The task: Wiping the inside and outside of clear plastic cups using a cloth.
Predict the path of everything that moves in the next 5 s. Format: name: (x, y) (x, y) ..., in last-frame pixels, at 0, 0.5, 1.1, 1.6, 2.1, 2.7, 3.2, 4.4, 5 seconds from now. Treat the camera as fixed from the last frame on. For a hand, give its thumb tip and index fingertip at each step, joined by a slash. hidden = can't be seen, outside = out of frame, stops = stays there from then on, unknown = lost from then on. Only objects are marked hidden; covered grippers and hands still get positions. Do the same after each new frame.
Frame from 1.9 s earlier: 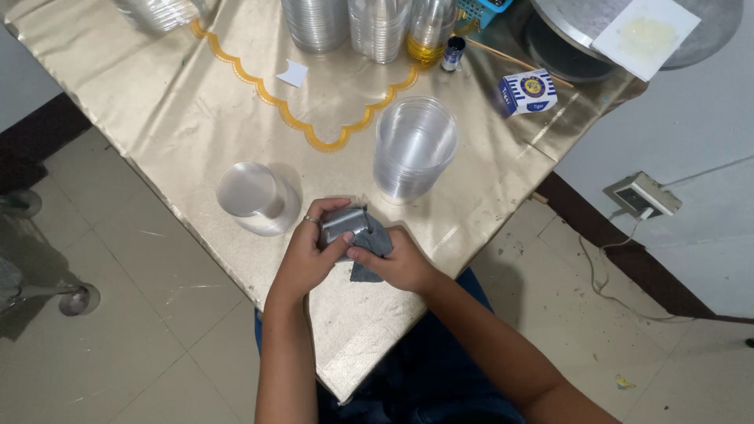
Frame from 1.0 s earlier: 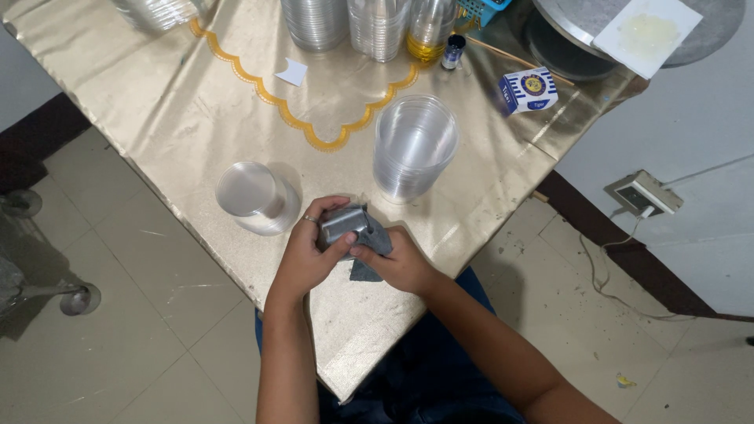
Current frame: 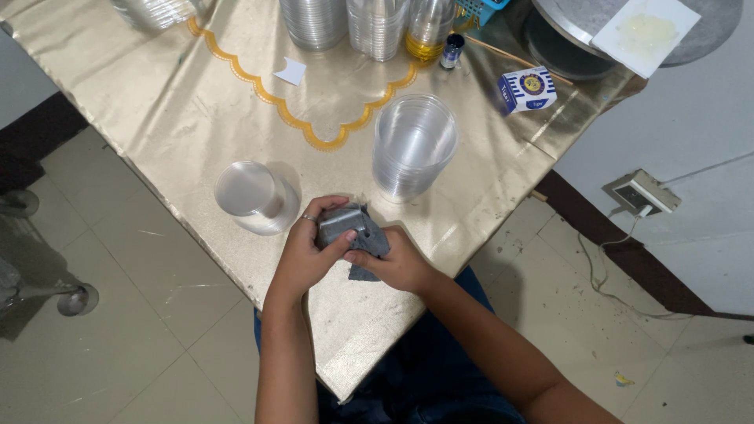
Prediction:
grey cloth: (368, 241) (367, 241) (367, 241) (368, 240) (372, 230) (376, 224) (376, 225) (383, 223) (384, 224)
left hand: (355, 236)/(346, 204) (356, 235)/(346, 205) (356, 235)/(346, 204) (355, 235)/(346, 203) (338, 221)/(340, 194) (365, 252)/(345, 195) stops
right hand: (345, 256)/(351, 255) (346, 257)/(352, 255) (346, 261)/(355, 261) (351, 252)/(354, 255) (355, 251)/(353, 246) (374, 229)/(365, 237) (373, 231)/(364, 238) (388, 222)/(382, 226) (389, 219)/(383, 217)

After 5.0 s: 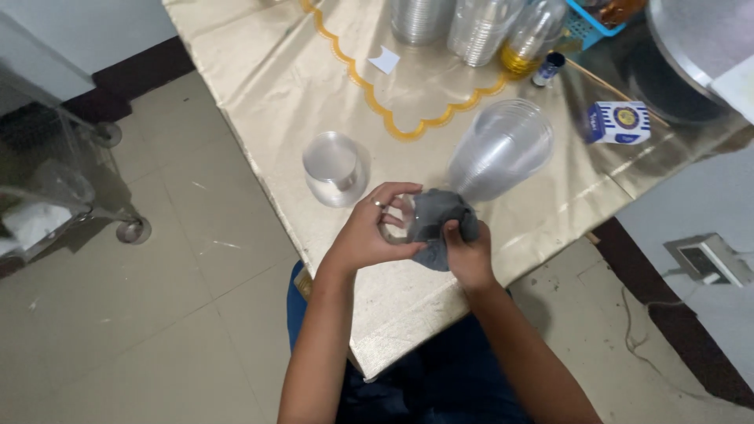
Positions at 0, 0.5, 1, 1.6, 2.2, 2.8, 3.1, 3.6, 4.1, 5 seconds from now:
right hand: (448, 219)/(440, 217) (439, 223)/(429, 231) (447, 223)/(432, 223) (445, 222)/(427, 220) (442, 226)/(426, 226) (443, 222)/(426, 228) (439, 223)/(427, 232) (447, 227)/(428, 233) (448, 225)/(430, 224) (452, 224)/(432, 226)

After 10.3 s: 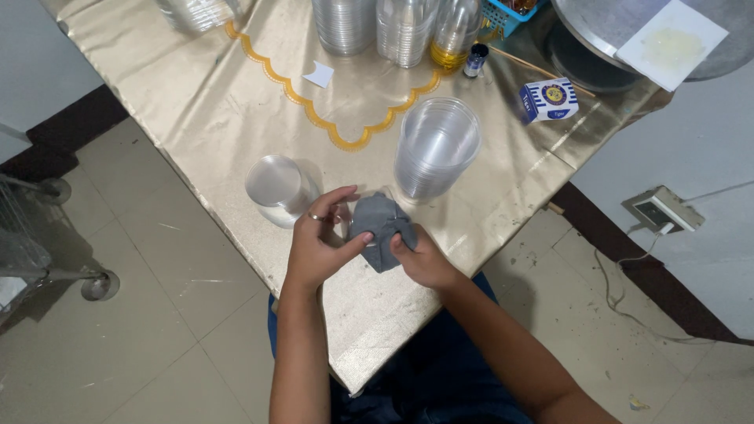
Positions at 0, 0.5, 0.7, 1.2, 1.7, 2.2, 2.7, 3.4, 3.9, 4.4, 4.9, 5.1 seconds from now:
right hand: (396, 238)/(372, 231) (373, 255)/(375, 205) (369, 253)/(397, 194) (385, 247)/(379, 211) (393, 239)/(381, 224) (375, 245)/(363, 236) (405, 243)/(380, 222) (400, 243)/(378, 221) (396, 238)/(380, 223) (387, 244)/(370, 225) (398, 251)/(381, 229) (413, 237)/(379, 220)

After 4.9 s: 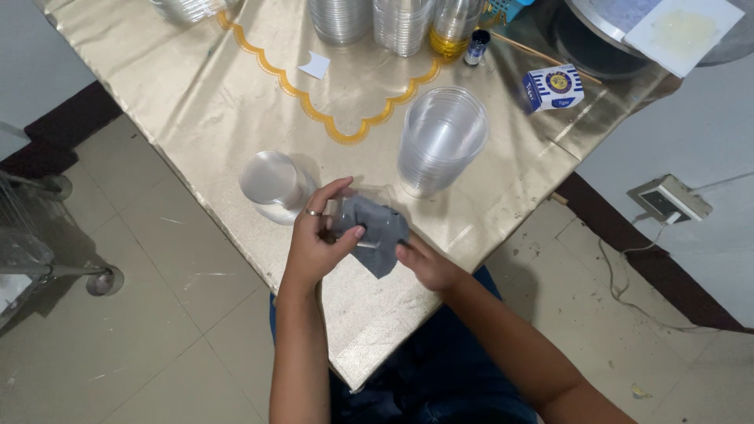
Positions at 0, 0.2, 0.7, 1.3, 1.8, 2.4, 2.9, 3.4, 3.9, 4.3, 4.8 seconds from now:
grey cloth: (375, 233) (380, 240) (388, 222) (369, 238) (381, 221) (382, 230) (372, 227) (378, 227) (378, 235) (392, 223) (375, 241)
left hand: (362, 233)/(349, 182) (372, 241)/(354, 187) (370, 234)/(350, 186) (353, 237)/(338, 210) (367, 253)/(346, 208) (364, 249)/(329, 195) (365, 252)/(330, 199) (366, 256)/(330, 204) (366, 261)/(332, 207) (360, 251)/(327, 203) (364, 262)/(331, 205)
right hand: (397, 247)/(380, 224) (412, 232)/(378, 215) (452, 199)/(380, 192) (385, 260)/(363, 226) (440, 186)/(372, 196) (425, 200)/(370, 206) (386, 236)/(379, 208) (392, 242)/(377, 221) (405, 229)/(381, 218) (438, 197)/(390, 197) (408, 228)/(374, 217)

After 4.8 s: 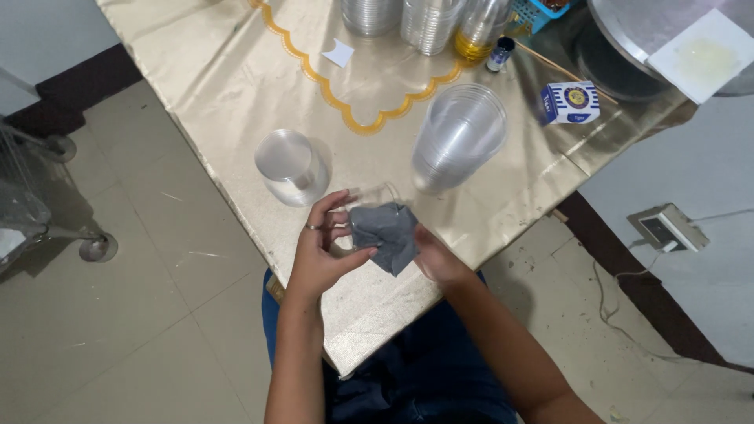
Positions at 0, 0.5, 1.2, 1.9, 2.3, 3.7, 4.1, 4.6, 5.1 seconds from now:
clear plastic cup: (370, 214) (366, 211) (359, 220) (323, 216) (444, 111) (471, 118) stops
grey cloth: (385, 234) (382, 233) (395, 222) (382, 210) (383, 196) (343, 216) stops
left hand: (374, 254)/(347, 193) (368, 248)/(347, 205) (371, 252)/(332, 204) (350, 245)/(280, 226) (462, 168)/(416, 126) (491, 158)/(428, 82) stops
right hand: (419, 225)/(385, 211) (379, 242)/(366, 229) (389, 236)/(385, 203) (396, 204)/(391, 194) (382, 220)/(375, 197) (371, 237)/(368, 213) (370, 238)/(366, 218) (372, 234)/(373, 217) (374, 237)/(375, 218)

